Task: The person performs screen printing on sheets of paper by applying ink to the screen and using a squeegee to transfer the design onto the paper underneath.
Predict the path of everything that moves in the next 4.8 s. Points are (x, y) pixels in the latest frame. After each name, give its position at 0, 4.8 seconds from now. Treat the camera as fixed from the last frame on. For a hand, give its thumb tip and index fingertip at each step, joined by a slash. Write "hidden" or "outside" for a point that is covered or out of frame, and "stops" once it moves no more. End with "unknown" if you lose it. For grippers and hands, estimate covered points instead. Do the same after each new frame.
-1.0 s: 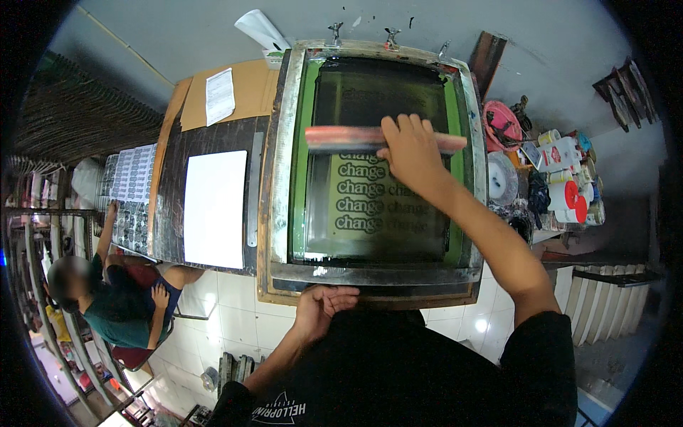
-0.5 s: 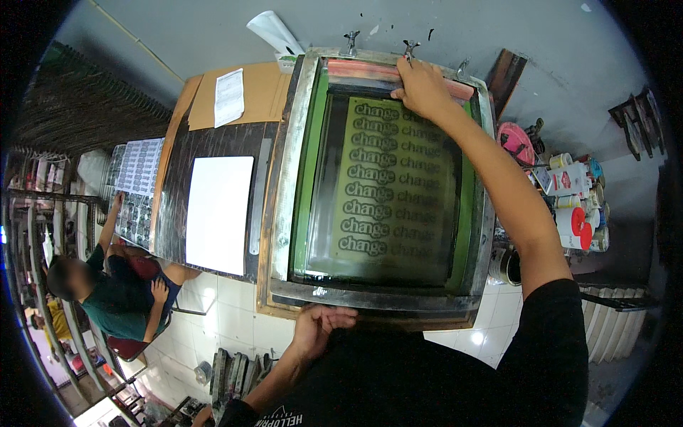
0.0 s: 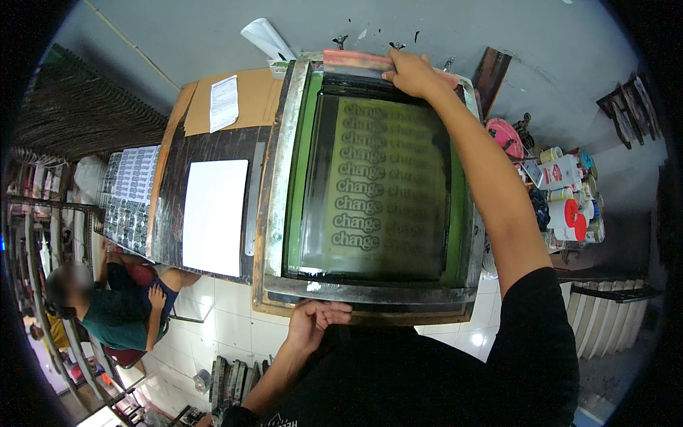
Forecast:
white paper sheet: (215, 217) (376, 179)
left hand: (322, 305)/(339, 308) (435, 143)/(423, 111)

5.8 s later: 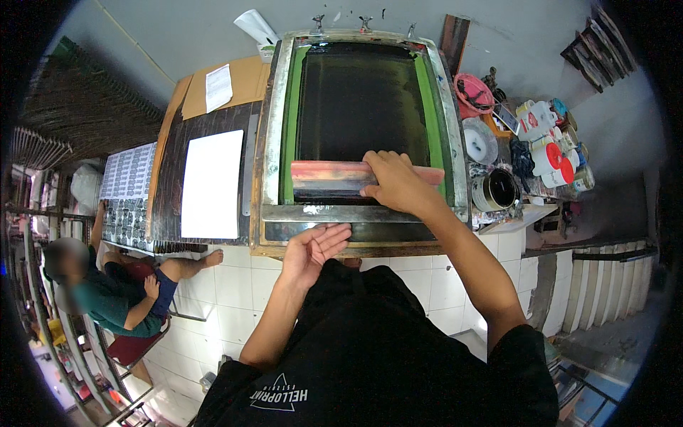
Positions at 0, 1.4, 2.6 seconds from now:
squeegee with reddish wooden handle: (366, 179) (360, 48) (371, 180)
left hand: (320, 227)/(337, 224) (320, 245)/(318, 259) (316, 233)/(332, 227)
right hand: (365, 192)/(368, 166) (362, 60)/(362, 39) (372, 183)/(375, 169)

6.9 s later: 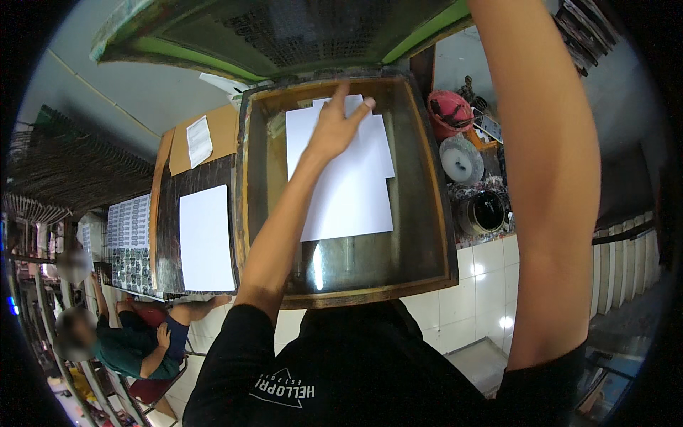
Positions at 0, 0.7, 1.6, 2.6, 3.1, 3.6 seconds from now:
squeegee with reddish wooden handle: hidden (339, 225) (332, 148) (326, 74) (336, 134) (337, 238)
metal printing frame with green mesh: (315, 27) (332, 170) (329, 172) (331, 168) (333, 169) (329, 162)
left hand: (371, 101)/(347, 81) (305, 281)/(317, 278) (304, 292)/(321, 292) (303, 293)/(321, 294) (302, 285)/(318, 281) (285, 282)/(306, 272)
right hand: outside (339, 241)/(343, 211) (334, 161)/(331, 139) (324, 80)/(329, 67) (335, 143)/(338, 126) (342, 240)/(345, 230)

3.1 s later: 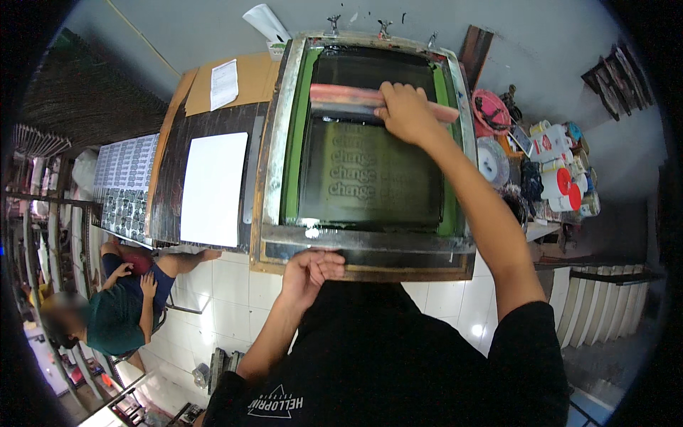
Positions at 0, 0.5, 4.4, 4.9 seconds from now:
squeegee with reddish wooden handle: (382, 104) (383, 208) hidden hidden
metal printing frame with green mesh: (372, 139) (374, 129) hidden (395, 0)
white paper sheet: (213, 189) (213, 189) (370, 146) (408, 144)
left hand: (317, 253)/(334, 251) (306, 248)/(330, 239) (422, 114)/(412, 89) (404, 40)/(405, 39)
right hand: (380, 112)/(385, 96) (387, 212)/(394, 202) unknown

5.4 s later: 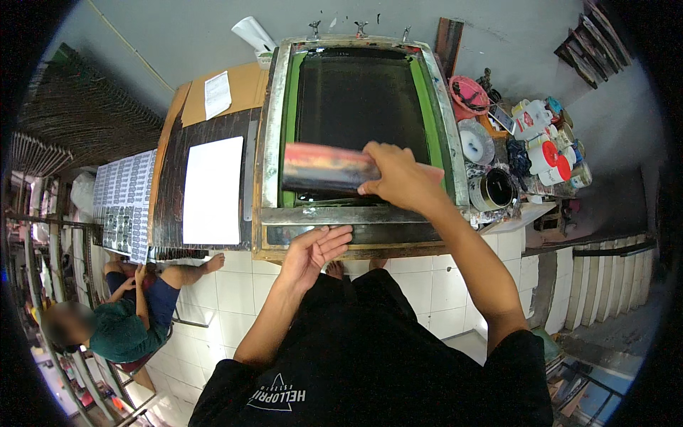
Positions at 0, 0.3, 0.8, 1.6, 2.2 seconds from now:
squeegee with reddish wooden handle: (363, 171) (360, 188) (359, 137) (355, 51) (359, 67)
left hand: (323, 227)/(338, 228) (322, 233)/(336, 229) (320, 242)/(333, 244) (319, 250)/(331, 255) (319, 241)/(334, 241)
right hand: (365, 188)/(370, 156) (362, 202)/(363, 177) (364, 147)/(360, 126) (354, 59)/(356, 45) (359, 75)/(364, 62)

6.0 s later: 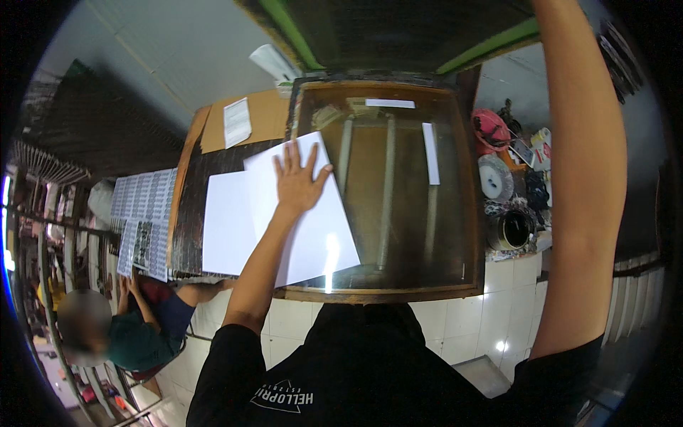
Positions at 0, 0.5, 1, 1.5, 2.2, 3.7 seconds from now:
squeegee with reddish wooden handle: hidden hidden hidden (386, 191) (383, 215) (383, 95)
metal printing frame with green mesh: (390, 27) (388, 62) (385, 108) (379, 163) stops
white paper sheet: (302, 210) (381, 176) (391, 171) hidden hidden hidden
left hand: (331, 168)/(316, 144) (424, 144)/(414, 119) (427, 98)/(411, 79) (341, 270)/(358, 274) (343, 279)/(358, 277) (340, 284)/(357, 284)

